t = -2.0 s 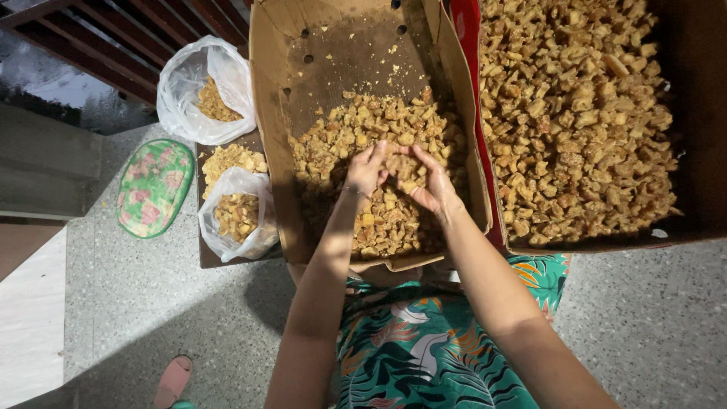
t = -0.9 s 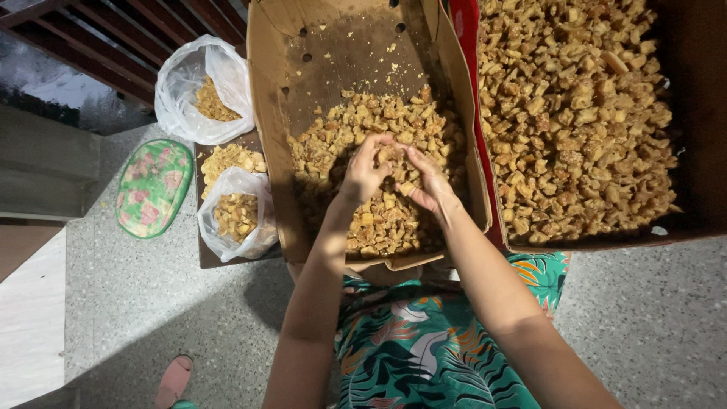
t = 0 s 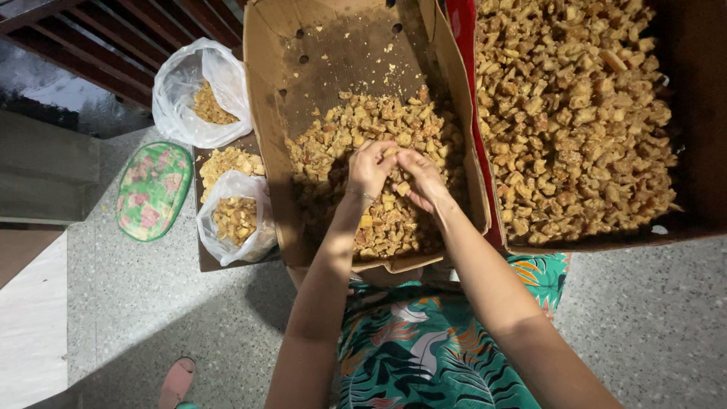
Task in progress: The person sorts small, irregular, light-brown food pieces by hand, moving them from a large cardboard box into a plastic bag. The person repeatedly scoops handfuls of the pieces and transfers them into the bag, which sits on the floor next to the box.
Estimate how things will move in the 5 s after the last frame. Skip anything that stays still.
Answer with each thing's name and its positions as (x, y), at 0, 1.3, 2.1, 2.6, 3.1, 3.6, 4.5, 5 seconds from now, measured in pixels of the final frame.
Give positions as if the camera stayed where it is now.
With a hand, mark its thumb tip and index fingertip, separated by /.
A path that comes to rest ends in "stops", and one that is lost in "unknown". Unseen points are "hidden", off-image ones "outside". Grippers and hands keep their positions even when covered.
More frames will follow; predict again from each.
handful of light-brown food pieces: (399, 178) (488, 115) hidden hidden hidden hidden hidden hidden
handful of light-brown food pieces: hidden hidden hidden hidden hidden hidden (403, 173) (422, 163)
left hand: (396, 153)/(395, 143) (374, 198)/(350, 166) (378, 191)/(356, 160) (379, 194)/(359, 166) (378, 182)/(356, 163) (364, 177)/(364, 158) (386, 155)/(393, 142) (376, 151)/(386, 139)
right hand: (404, 150)/(393, 152) (512, 94)/(500, 91) (539, 114)/(607, 44) (491, 43)/outside (551, 122)/(563, 103) (518, 124)/(515, 100) (433, 141)/(394, 139) (442, 138)/(421, 139)

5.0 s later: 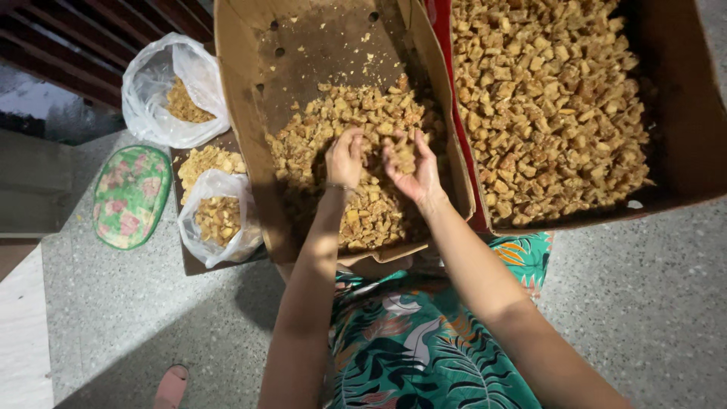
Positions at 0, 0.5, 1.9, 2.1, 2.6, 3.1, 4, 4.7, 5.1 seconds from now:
handful of light-brown food pieces: (402, 156) (413, 150) (395, 156) (395, 157) (393, 157) (389, 163) (381, 166) (391, 157) (381, 166)
left hand: (356, 146)/(365, 134) (394, 189)/(384, 155) (392, 165)/(385, 151) (366, 130)/(384, 138) (362, 133)/(370, 129) (351, 145)/(355, 132) (347, 140)/(363, 142) (384, 162)/(376, 148) (363, 156)/(370, 144)
right hand: (420, 129)/(400, 132) (430, 130)/(416, 123) (412, 131)/(396, 133) (408, 132)/(391, 134) (405, 134)/(381, 131) (393, 137)/(385, 141) (384, 147)/(375, 139) (402, 133)/(387, 131) (384, 147)/(372, 140)

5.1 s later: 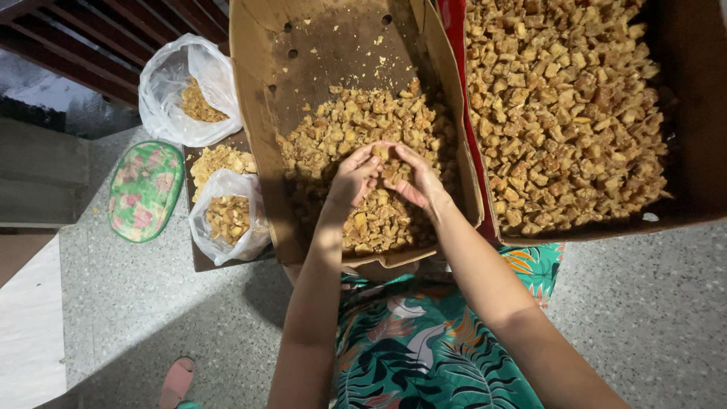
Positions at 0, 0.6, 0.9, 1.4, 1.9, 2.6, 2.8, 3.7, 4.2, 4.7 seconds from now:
handful of light-brown food pieces: (394, 169) (394, 177) (396, 177) (397, 173) (395, 178) (415, 160) (484, 126) hidden hidden hidden
left hand: (376, 159)/(383, 146) (382, 157)/(380, 146) (383, 154)/(379, 148) (372, 148)/(377, 145) (373, 148)/(385, 156) (371, 157)/(377, 142) (363, 158)/(371, 146) (372, 163)/(376, 166) (395, 154)/(397, 143) (392, 141)/(397, 126)
right hand: (398, 150)/(385, 142) (390, 158)/(385, 154) (389, 157)/(388, 155) (402, 145)/(389, 152) (391, 156)/(387, 158) (428, 133)/(416, 137) (502, 102)/(496, 106) (379, 165)/(375, 167) (422, 148)/(413, 156) (435, 144)/(428, 142)

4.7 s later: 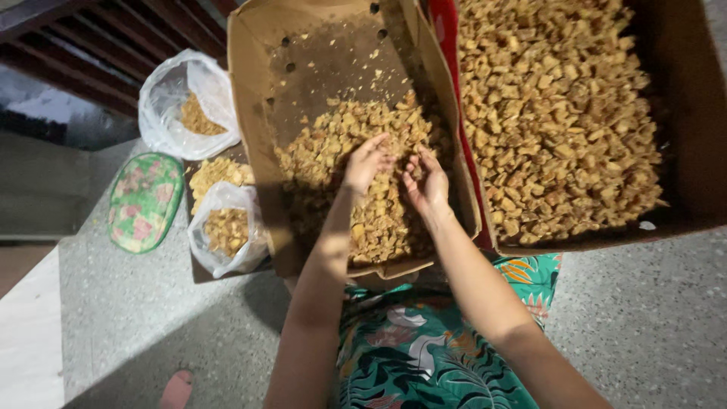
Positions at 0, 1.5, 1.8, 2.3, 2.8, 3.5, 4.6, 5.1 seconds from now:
left hand: (385, 147)/(389, 134) (374, 164)/(375, 156) (370, 159)/(378, 166) (369, 159)/(378, 161) (365, 162)/(379, 159) (363, 171)/(367, 147) (396, 208)/(393, 176) (361, 172)/(357, 134)
right hand: (427, 151)/(420, 148) (382, 172)/(383, 158) (392, 168)/(387, 158) (385, 162)/(378, 166) (397, 154)/(390, 163) (419, 143)/(393, 147) (471, 108)/(461, 113) (404, 147)/(389, 149)

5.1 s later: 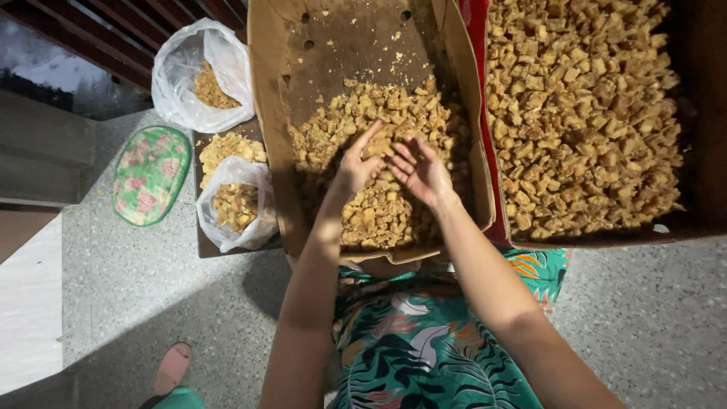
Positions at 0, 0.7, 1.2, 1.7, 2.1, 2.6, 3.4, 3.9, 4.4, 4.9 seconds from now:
handful of light-brown food pieces: hidden (392, 152) (390, 156) (391, 157) (385, 154) (388, 157) (407, 155) (412, 163) (407, 166) (404, 171)
left hand: (377, 160)/(375, 120) (370, 147)/(368, 137) (395, 161)/(380, 148) (382, 152)/(377, 140) (390, 149)/(375, 139) (386, 146)/(369, 139) (377, 132)/(383, 124) (351, 140)/(372, 132) (377, 140)/(394, 134) (386, 156)/(388, 144)
right hand: (422, 137)/(406, 138) (412, 144)/(395, 135) (407, 152)/(391, 135) (412, 144)/(398, 134) (400, 152)/(389, 138) (406, 160)/(392, 136) (440, 134)/(405, 132) (437, 136)/(403, 137) (419, 138)/(398, 147) (401, 150)/(391, 149)

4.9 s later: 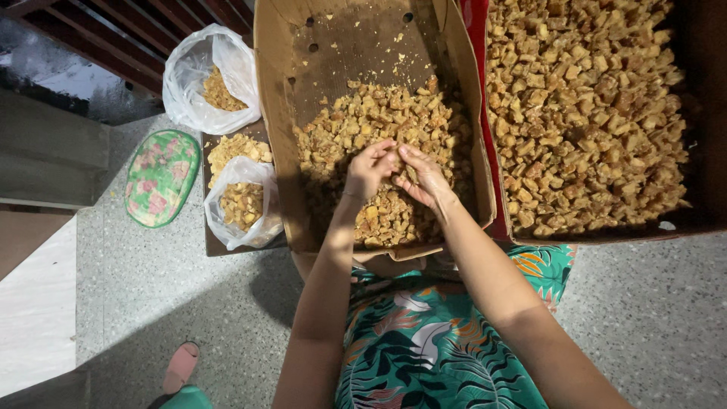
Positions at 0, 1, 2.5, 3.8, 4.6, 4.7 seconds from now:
handful of light-brown food pieces: (407, 170) (443, 146) (429, 151) (422, 155) stops
left hand: (389, 155)/(391, 143) (384, 168)/(389, 164) (364, 143)/(378, 145) (381, 138)/(393, 131) (394, 150)/(393, 128) (384, 143)/(388, 133)
right hand: (403, 149)/(394, 148) (466, 128)/(448, 122) (453, 138)/(429, 124) (445, 135)/(414, 129) stops

